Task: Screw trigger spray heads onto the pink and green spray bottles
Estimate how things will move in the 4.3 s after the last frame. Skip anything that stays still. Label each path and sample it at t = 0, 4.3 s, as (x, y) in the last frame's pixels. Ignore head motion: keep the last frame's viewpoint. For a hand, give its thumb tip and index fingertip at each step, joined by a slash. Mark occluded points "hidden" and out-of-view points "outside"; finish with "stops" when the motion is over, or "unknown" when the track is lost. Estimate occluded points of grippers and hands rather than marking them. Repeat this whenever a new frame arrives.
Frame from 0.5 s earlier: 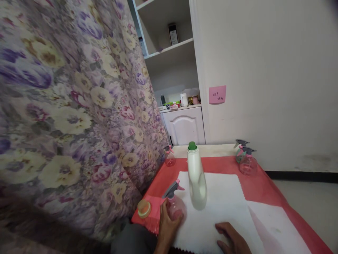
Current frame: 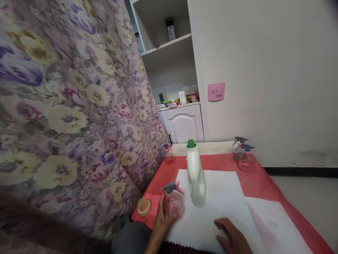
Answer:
translucent pink spray bottle body: (247, 162) (245, 156)
right hand: (221, 237)/(216, 224) (246, 164)/(256, 157)

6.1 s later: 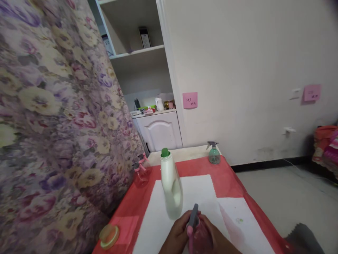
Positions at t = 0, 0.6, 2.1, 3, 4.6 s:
grey and pink trigger spray head: (193, 217) (195, 217) (192, 212) (190, 209) (180, 209)
left hand: (191, 227)/(201, 214) (198, 231)/(196, 212) (200, 227)/(199, 215) (200, 217)/(194, 217) (190, 219)/(186, 205)
right hand: outside/(192, 216) (196, 239)/(189, 216) outside/(192, 216) unknown

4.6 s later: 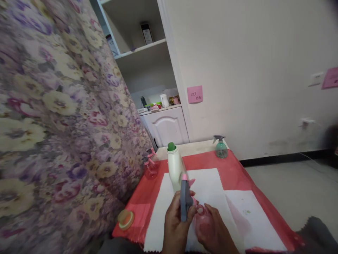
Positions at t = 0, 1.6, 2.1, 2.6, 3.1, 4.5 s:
translucent pink spray bottle body: (204, 225) hidden (208, 202) (195, 171) (184, 145) (182, 142)
grey and pink trigger spray head: (185, 196) (163, 197) stops
left hand: (194, 204)/(190, 193) (157, 204)/(162, 195) stops

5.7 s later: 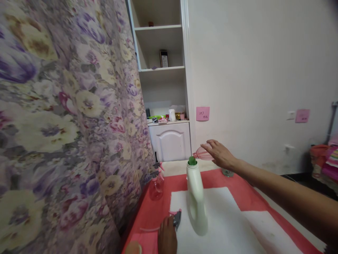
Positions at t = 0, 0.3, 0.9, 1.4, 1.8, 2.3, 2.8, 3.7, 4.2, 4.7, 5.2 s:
translucent pink spray bottle body: (205, 154) (205, 154) (205, 153) (205, 152) (205, 152) (205, 152) (204, 151) (203, 150) (200, 150) (196, 149) (197, 152)
right hand: (216, 156)/(202, 146) (216, 156)/(202, 146) (216, 155)/(203, 146) (216, 155)/(202, 146) (215, 154)/(202, 145) (215, 152)/(201, 145) (215, 149)/(200, 145) (210, 148)/(198, 144) (204, 148)/(194, 146) (198, 150)/(191, 149) (200, 155)/(193, 152)

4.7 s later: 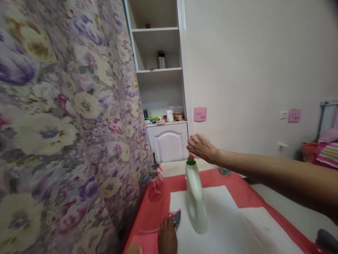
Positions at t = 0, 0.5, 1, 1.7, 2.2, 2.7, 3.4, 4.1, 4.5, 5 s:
translucent pink spray bottle body: (195, 149) (195, 152) (200, 155) (237, 217) (236, 233) (236, 232) (235, 233) (238, 235) stops
grey and pink trigger spray head: (176, 219) (177, 218) (177, 217) (177, 215) (180, 212) (193, 200) (221, 191) (231, 207) (231, 206) (233, 205)
left hand: (170, 230)/(174, 219) (169, 229)/(174, 218) (169, 227)/(174, 217) (171, 223)/(174, 215) (176, 223)/(176, 214) (205, 207)/(193, 199) (230, 198)/(223, 191) (240, 213)/(234, 208) (241, 212)/(236, 210) (240, 213)/(237, 209)
right hand: (197, 150)/(190, 149) (199, 155)/(191, 152) (205, 157)/(193, 151) (235, 222)/(234, 199) (238, 239)/(236, 215) (238, 238)/(237, 215) (238, 240)/(236, 215) stops

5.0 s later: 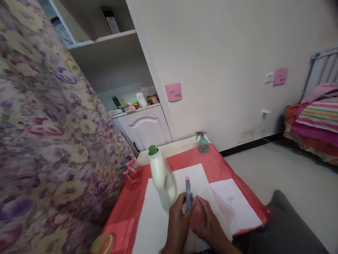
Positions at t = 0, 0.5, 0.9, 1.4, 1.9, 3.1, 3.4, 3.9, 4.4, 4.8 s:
left hand: (194, 202)/(193, 197) (194, 202)/(192, 199) (193, 203)/(193, 199) (193, 204)/(192, 198) (194, 209)/(191, 197) (191, 189)/(188, 196) (192, 190)/(191, 195) (192, 191)/(193, 198) (190, 192)/(190, 199) (190, 192)/(190, 198)
right hand: (197, 221)/(198, 198) (197, 224)/(198, 198) (197, 226)/(197, 198) (200, 213)/(196, 194) (188, 203)/(187, 204) (189, 200)/(191, 201) (189, 202)/(193, 202) (190, 203)/(194, 201) (189, 198)/(192, 201) (189, 199)/(190, 201)

